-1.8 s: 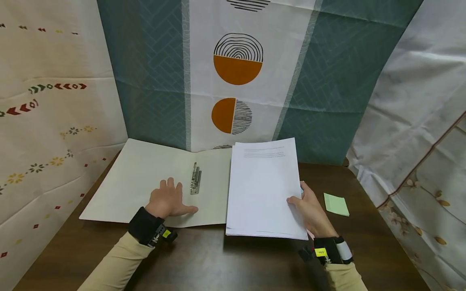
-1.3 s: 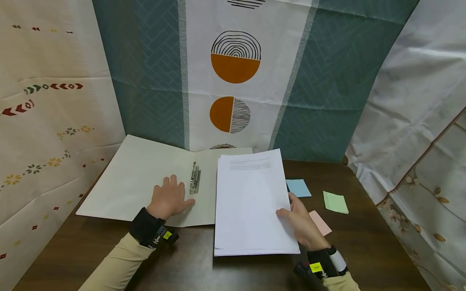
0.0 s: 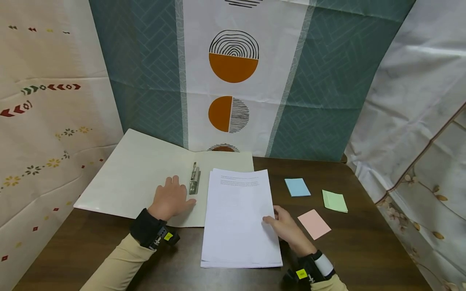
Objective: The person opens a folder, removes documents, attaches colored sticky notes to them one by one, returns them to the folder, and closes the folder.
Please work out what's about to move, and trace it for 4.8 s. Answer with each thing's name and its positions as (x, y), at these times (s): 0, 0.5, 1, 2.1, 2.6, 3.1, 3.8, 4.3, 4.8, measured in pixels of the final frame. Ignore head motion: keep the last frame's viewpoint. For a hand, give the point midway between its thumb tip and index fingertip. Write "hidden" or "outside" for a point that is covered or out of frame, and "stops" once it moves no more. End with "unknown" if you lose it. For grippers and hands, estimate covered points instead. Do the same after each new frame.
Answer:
pink sticky note pad: (314, 224) (314, 224) (314, 224) (311, 222) (308, 223) (307, 222) (308, 220) (305, 199) (316, 178)
left hand: (184, 201) (186, 202) (186, 202) (188, 203) (188, 202) (188, 202) (189, 201) (191, 195) (193, 194)
right hand: (264, 213) (271, 204) (267, 201) (303, 217) (303, 221) (303, 221) (302, 222) (297, 197) (309, 177)

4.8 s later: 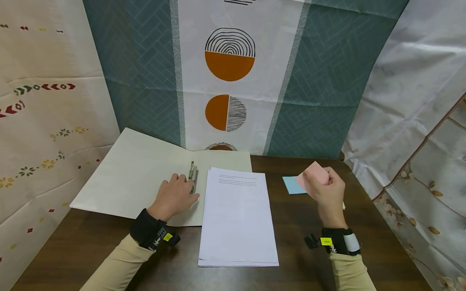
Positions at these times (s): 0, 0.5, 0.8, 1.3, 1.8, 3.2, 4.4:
pink sticky note pad: (312, 175) (303, 178) (293, 182) (278, 180) (264, 180) (248, 192) (241, 181)
left hand: (190, 193) (199, 186) (211, 182) (235, 179) (252, 185) (235, 187) (228, 188)
right hand: (306, 174) (297, 175) (289, 176) (274, 172) (259, 173) (251, 186) (250, 179)

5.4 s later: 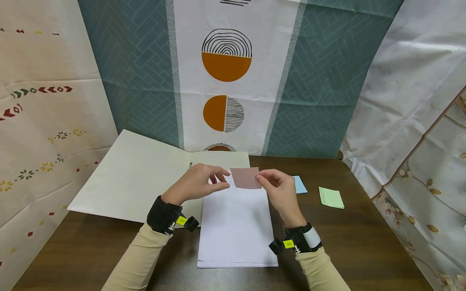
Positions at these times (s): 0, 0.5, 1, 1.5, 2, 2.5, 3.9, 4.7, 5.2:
pink sticky note pad: (246, 178) (241, 182) (238, 182) (234, 181) (239, 181) (239, 181) (236, 175) (231, 170) (226, 169)
left hand: (226, 183) (234, 188) (234, 189) (231, 187) (236, 198) (238, 198) (228, 182) (220, 177) (215, 176)
right hand: (254, 178) (250, 180) (247, 180) (246, 179) (238, 186) (238, 187) (253, 181) (258, 178) (263, 177)

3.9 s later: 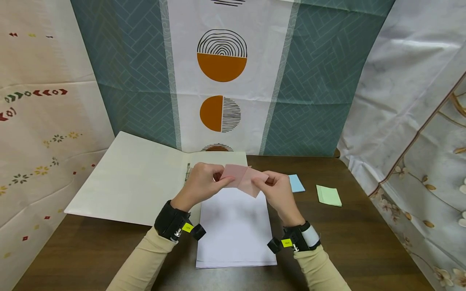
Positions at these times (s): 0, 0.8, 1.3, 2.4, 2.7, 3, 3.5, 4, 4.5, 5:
pink sticky note pad: (233, 175) (228, 170) (223, 169) (190, 187) (189, 196) (183, 213) (182, 231) (172, 242) (174, 248) (178, 249)
single pink sticky note: (252, 182) (254, 178) (258, 177) stops
left hand: (226, 182) (217, 177) (212, 176) (181, 192) (183, 200) (180, 209) (178, 226) (173, 230) (176, 232) (195, 200)
right hand: (250, 180) (255, 178) (260, 177) stops

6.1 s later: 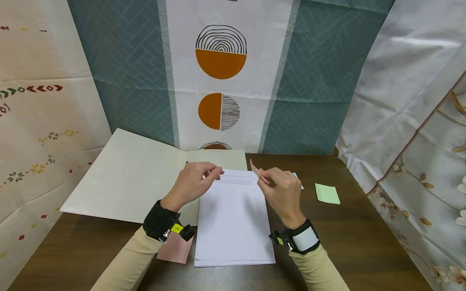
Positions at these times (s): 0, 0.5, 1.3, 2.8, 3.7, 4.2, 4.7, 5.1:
single pink sticky note: (258, 172) (243, 179) (239, 178) (242, 188) (240, 198) (235, 221) (234, 227) (234, 235)
left hand: (219, 173) (232, 174) (227, 176) (228, 179) (224, 195) (219, 220) (218, 225) (217, 226)
right hand: (260, 174) (246, 187) (243, 186) (251, 178) (247, 195) (242, 220) (240, 225) (242, 224)

